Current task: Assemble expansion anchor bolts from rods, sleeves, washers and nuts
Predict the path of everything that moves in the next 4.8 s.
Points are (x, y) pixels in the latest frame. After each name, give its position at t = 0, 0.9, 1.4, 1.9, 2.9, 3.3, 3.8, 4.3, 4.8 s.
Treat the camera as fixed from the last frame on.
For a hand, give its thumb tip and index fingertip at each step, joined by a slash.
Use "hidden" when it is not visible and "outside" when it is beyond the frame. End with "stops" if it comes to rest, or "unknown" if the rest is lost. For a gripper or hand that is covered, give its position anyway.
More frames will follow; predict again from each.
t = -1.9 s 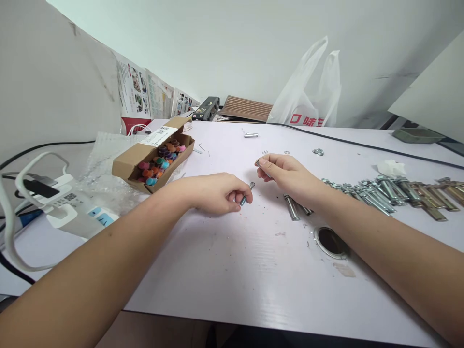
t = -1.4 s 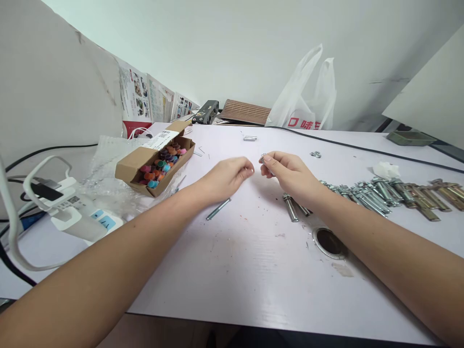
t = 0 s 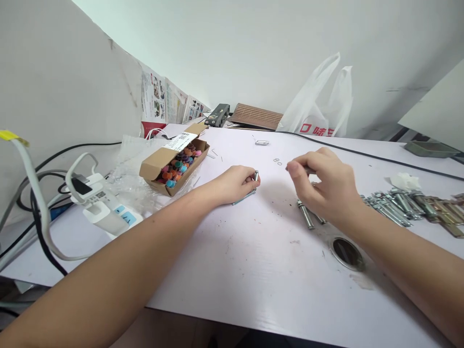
silver threaded anchor rod: (245, 197) (245, 197) (268, 190) (220, 185) stops
small metal washer: (279, 163) (279, 163) (279, 163) (278, 162) (276, 161) (260, 171) (265, 174) (270, 172) (279, 179)
left hand: (259, 184)/(256, 188) (257, 193)/(250, 194) (262, 188)/(257, 191) (264, 188)/(255, 194) (263, 188)/(260, 195) (266, 189)/(261, 195) (266, 189)/(261, 196) (267, 189)/(264, 195) (265, 191)/(265, 192)
right hand: (288, 169)/(288, 178) (261, 189)/(263, 177) (270, 195)/(278, 202) (212, 143)/(233, 159) (274, 160)/(280, 162) (258, 170)/(270, 180) (265, 174)/(278, 185) (272, 171)/(279, 178) (284, 170)/(294, 174)

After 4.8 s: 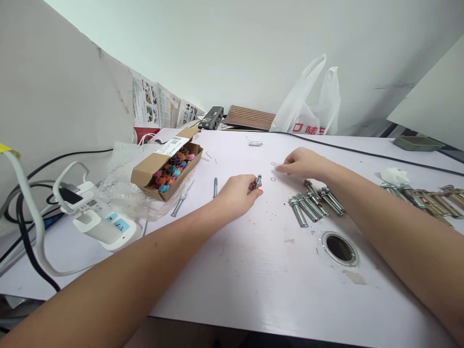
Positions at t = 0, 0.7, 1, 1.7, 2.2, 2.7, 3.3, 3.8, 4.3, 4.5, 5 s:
small metal washer: hidden (288, 161) (289, 162) (267, 172) (262, 175) (257, 178) (256, 182) (256, 180) (257, 182) stops
silver hex nut: hidden hidden hidden hidden hidden hidden hidden (321, 160) (297, 155) (259, 178) (258, 180)
left hand: (260, 192)/(259, 193) (265, 190)/(265, 191) (269, 187)/(268, 189) (270, 178)/(268, 176) (267, 170)/(263, 167) (270, 182)/(268, 180) (265, 189)/(264, 186) (263, 190)/(261, 184) (260, 196)/(256, 196) (261, 196)/(255, 197) (261, 196)/(251, 198)
right hand: (278, 170)/(288, 174) (288, 162)/(292, 166) (289, 163)/(294, 167) (264, 171)/(274, 180) unknown

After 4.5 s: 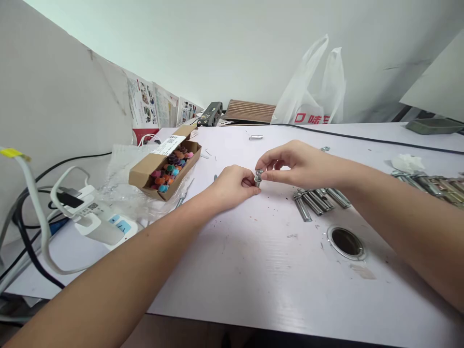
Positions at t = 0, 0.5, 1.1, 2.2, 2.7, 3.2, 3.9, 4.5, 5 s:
silver threaded anchor rod: (215, 178) (215, 178) hidden hidden (227, 163) (249, 178) (254, 175) (250, 175) (249, 184)
silver anchor sleeve with rod: (257, 183) (257, 182) (256, 182) (285, 208) stops
silver anchor sleeve: (255, 137) (255, 137) (255, 137) (255, 137) (255, 137) (257, 140) (283, 153) (265, 167) (259, 179)
small metal washer: (257, 179) (257, 179) (257, 179) (288, 198) stops
silver hex nut: (259, 173) (258, 175) (257, 176) (288, 196) stops
left hand: (262, 191)/(256, 193) (262, 192)/(252, 194) (261, 192)/(253, 193) (250, 175)/(236, 188) (234, 167)/(231, 176) (261, 184)/(258, 192) (262, 177)/(262, 181) (263, 181)/(265, 186) (259, 192)/(260, 190)
right hand: (267, 177)/(261, 178) (262, 190)/(261, 176) (275, 150)/(277, 178) (338, 109)/(338, 127) (273, 150)/(284, 156) (250, 144)/(255, 141) (280, 164)/(299, 163) (268, 178)/(277, 178) (285, 150)/(284, 156)

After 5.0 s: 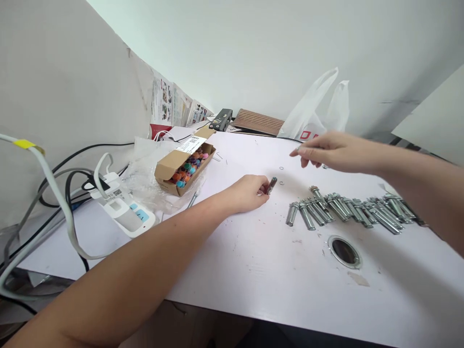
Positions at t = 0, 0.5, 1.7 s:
left hand: (270, 197)/(270, 195) (281, 191)/(276, 196) (279, 192)/(272, 199)
right hand: (298, 162)/(295, 167) (281, 183)/(284, 182) (324, 158)/(334, 160)

